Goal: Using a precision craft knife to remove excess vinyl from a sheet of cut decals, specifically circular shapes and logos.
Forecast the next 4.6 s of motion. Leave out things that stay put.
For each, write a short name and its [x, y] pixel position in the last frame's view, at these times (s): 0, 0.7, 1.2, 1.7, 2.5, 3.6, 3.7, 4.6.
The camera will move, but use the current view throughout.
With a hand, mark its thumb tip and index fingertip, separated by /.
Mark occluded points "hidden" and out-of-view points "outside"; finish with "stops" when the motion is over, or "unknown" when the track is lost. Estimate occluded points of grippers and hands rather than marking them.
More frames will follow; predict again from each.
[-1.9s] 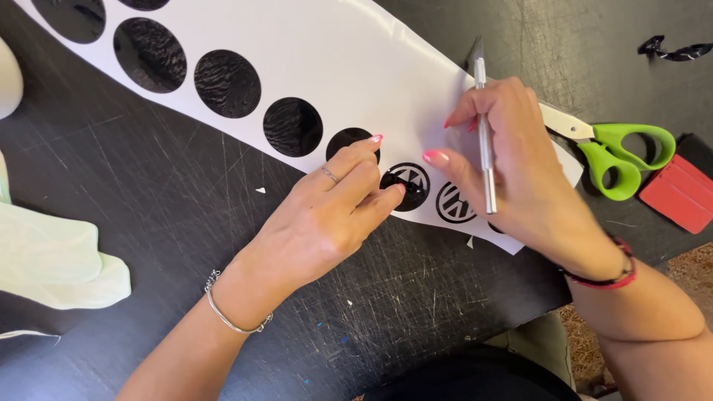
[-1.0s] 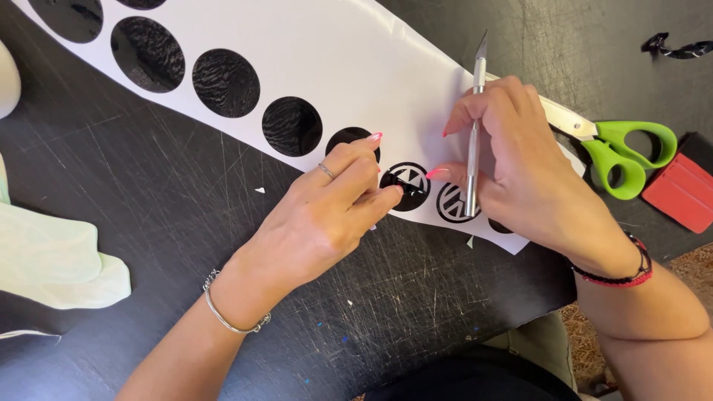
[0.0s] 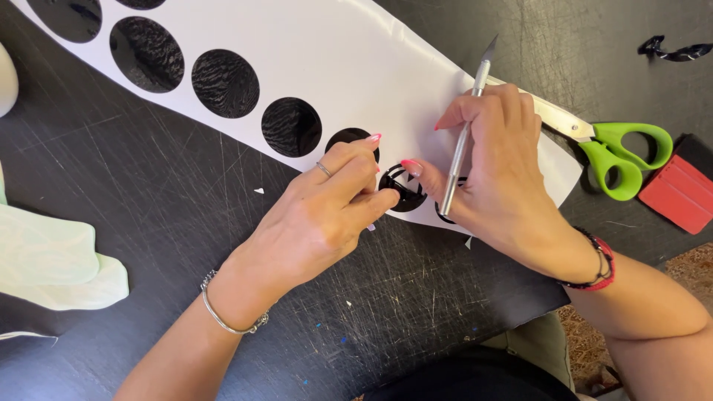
silver craft knife: [466, 131] [462, 132] [463, 131] [468, 131] [471, 273] [441, 261] [440, 262] [447, 262]
left hand: [363, 175]/[377, 202] [364, 175]/[380, 201] [367, 180]/[369, 206] [361, 180]/[368, 209] [384, 170]/[397, 185] [392, 183]/[403, 193] stops
right hand: [409, 164]/[447, 124] [390, 171]/[449, 121] [407, 163]/[445, 125] [413, 167]/[451, 127] [449, 238]/[452, 236] [421, 220]/[431, 230] [421, 220]/[431, 230] [431, 220]/[439, 230]

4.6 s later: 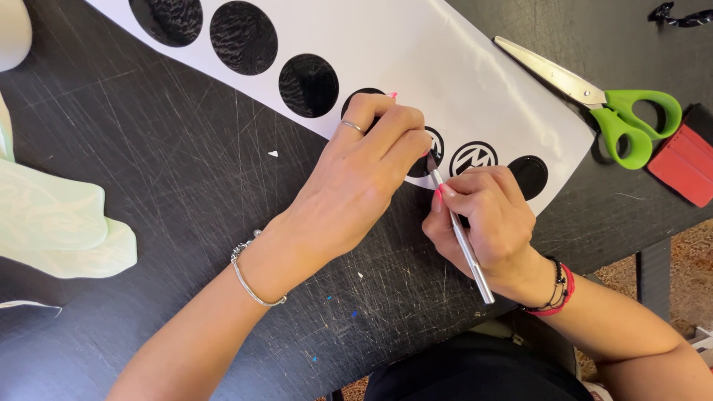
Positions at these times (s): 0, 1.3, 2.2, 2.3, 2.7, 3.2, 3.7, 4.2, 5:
silver craft knife: [459, 229] [484, 118] [474, 115] stops
black vinyl scrap: [423, 160] [417, 150] [415, 154] [416, 153] [411, 163] [403, 180] [418, 163] [425, 176] [402, 178]
left hand: [406, 144]/[420, 152] [384, 141]/[403, 159] [379, 139]/[391, 165] [375, 140]/[388, 166] [358, 148]/[383, 177] [337, 164]/[374, 195] [393, 155]/[428, 151] [410, 163]/[418, 174] [378, 162]/[388, 185]
right hand: [442, 188]/[451, 197] [422, 144]/[457, 104] [407, 140]/[450, 94] [407, 139]/[449, 94] [407, 141]/[450, 95] [408, 140]/[450, 96] [416, 135]/[449, 96] [415, 132]/[448, 96] [410, 138]/[450, 96]

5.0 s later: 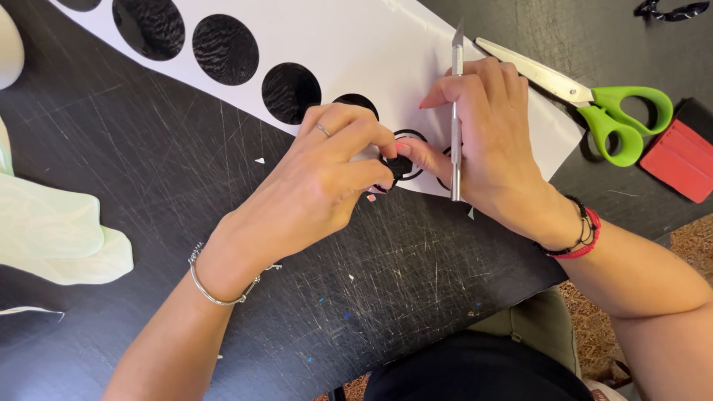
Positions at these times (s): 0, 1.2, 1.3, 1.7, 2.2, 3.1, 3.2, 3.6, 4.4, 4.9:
silver craft knife: [456, 115] [456, 117] [456, 117] [540, 131] [526, 150] [693, 6] [709, 23] [583, 148] [522, 146] [482, 176]
black vinyl scrap: [385, 182] [381, 199] [380, 203] [347, 128] [467, 139] [663, 11] [679, 0] stops
left hand: [364, 165]/[374, 188] [373, 179]/[380, 205] [374, 184]/[383, 210] [375, 160]/[349, 123] [412, 183]/[448, 137] [401, 170]/[397, 129] [400, 173]/[406, 109] [397, 187]/[393, 143] [389, 178]/[386, 154] [372, 139]/[384, 106]
right hand: [396, 140]/[435, 98] [393, 143]/[434, 100] [393, 143]/[434, 100] [515, 122]/[498, 102] [460, 157]/[497, 131] outside/[698, 13] outside [582, 115]/[528, 98] [501, 122]/[474, 114] [456, 187]/[416, 153]

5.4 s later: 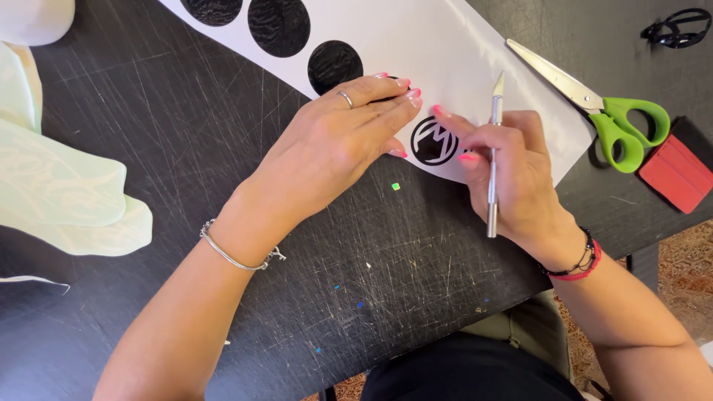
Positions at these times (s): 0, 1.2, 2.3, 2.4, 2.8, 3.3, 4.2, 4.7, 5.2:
silver craft knife: [494, 156] [536, 182] [513, 188] [520, 188] [515, 187] [512, 188] [516, 194] stops
left hand: [402, 130]/[414, 101] [423, 167]/[415, 112] [434, 197]/[416, 146] [434, 196]/[416, 146] [430, 198]/[423, 146] [430, 192]/[421, 146] [431, 144]/[434, 129] [434, 156]/[406, 161] [439, 155]/[441, 139]
right hand: [470, 155]/[474, 145] [538, 176]/[485, 137] [468, 167]/[474, 172] [471, 167]/[479, 173] [468, 163]/[476, 169] [466, 165]/[472, 172] stops

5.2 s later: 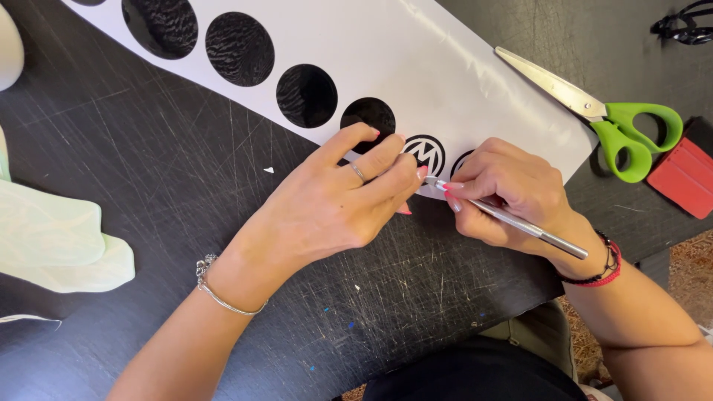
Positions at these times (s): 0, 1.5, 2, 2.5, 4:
silver craft knife: [507, 217] [507, 217] [503, 214] [502, 214] [611, 149]
left hand: [421, 183]/[422, 166] [414, 206]/[413, 172] [402, 178]/[408, 163] [399, 175]/[396, 169] [373, 145]/[428, 130]
right hand: [451, 188]/[460, 197] [451, 187]/[461, 198] [453, 186]/[463, 197] [452, 186]/[459, 196] [563, 75]/[577, 96]

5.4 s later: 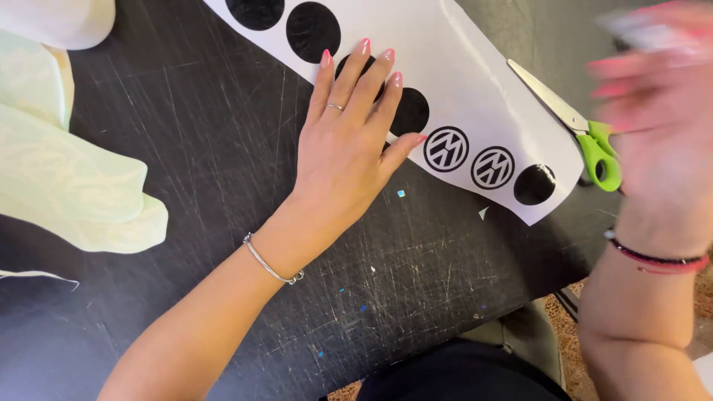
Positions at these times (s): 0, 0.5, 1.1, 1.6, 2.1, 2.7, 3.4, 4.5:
silver craft knife: [652, 33] [500, 19] [475, 27] [467, 43] [477, 31] [496, 52] [507, 52] [508, 55]
left hand: [423, 131]/[398, 81] [422, 132]/[387, 63] [420, 133]/[380, 63] [416, 121]/[369, 55] [417, 132]/[379, 67] [421, 127]/[391, 82] [425, 128]/[396, 92] [422, 122]/[401, 98]
right hand: [591, 52]/[590, 56] [458, 41]/[441, 65] [435, 44]/[434, 62] [445, 39]/[457, 62] [437, 47]/[439, 66] [439, 66]/[443, 79] [452, 60]/[459, 72] [447, 67]/[457, 78]

